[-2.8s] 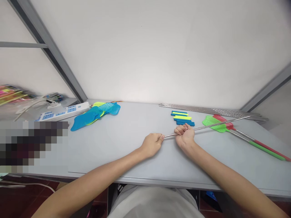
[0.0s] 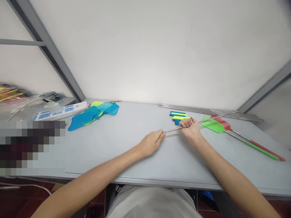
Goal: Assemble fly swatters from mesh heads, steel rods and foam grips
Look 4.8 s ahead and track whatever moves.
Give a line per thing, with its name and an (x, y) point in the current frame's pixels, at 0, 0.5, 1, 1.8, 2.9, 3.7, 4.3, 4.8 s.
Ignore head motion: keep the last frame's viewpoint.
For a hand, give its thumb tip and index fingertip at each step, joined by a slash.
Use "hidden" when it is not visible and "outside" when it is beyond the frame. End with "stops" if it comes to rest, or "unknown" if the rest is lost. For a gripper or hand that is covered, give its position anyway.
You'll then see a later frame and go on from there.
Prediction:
right hand: (190, 118)/(192, 124) (189, 117)/(192, 124) (187, 120)/(189, 127) (187, 118)/(189, 125) (181, 119)/(184, 126) (192, 115)/(196, 118) stops

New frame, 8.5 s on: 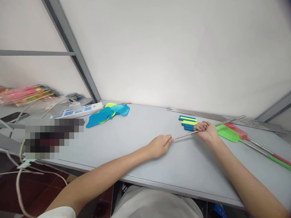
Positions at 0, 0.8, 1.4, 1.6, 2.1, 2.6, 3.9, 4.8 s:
left hand: (173, 140)/(169, 146) (173, 139)/(168, 145) (173, 138)/(167, 144) (173, 138)/(167, 144) (173, 138)/(168, 146) (172, 138)/(167, 145) (169, 138)/(165, 144) (169, 137)/(163, 143)

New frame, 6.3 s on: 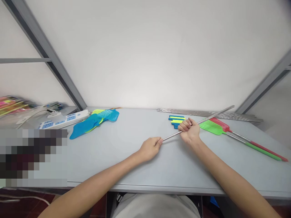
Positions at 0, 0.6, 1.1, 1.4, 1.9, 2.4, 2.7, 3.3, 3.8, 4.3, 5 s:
steel rod: (191, 127) (190, 127) (189, 129) (188, 130) (186, 131) (186, 127) (183, 126) (185, 128) stops
right hand: (189, 119)/(191, 126) (189, 118)/(190, 127) (185, 120)/(187, 129) (184, 121)/(186, 130) (179, 124)/(181, 133) (180, 119)/(182, 127) (182, 116)/(185, 123) (193, 112)/(197, 119) (192, 114)/(196, 122) (193, 112)/(195, 121) (190, 114)/(192, 124)

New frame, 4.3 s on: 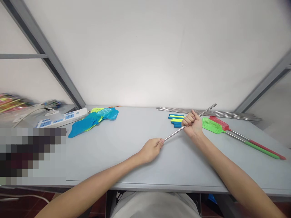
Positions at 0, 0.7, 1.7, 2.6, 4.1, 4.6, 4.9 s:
right hand: (193, 111)/(195, 120) (190, 113)/(192, 122) (186, 114)/(189, 124) (193, 111)/(196, 118) (187, 117)/(190, 125) stops

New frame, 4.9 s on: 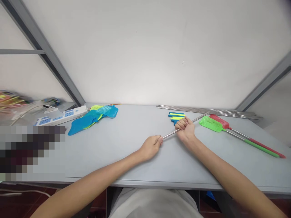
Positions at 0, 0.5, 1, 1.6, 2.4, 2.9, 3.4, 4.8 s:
left hand: (163, 138)/(161, 147) (163, 132)/(162, 142) (163, 133)/(162, 142) (164, 135)/(164, 139) (164, 134)/(160, 143) (164, 139)/(160, 147) stops
right hand: (186, 116)/(188, 124) (183, 114)/(186, 119) (191, 113)/(194, 117) (198, 112)/(202, 116) (201, 111)/(205, 116) (199, 108)/(203, 115) (198, 109)/(200, 116) (193, 112)/(195, 119)

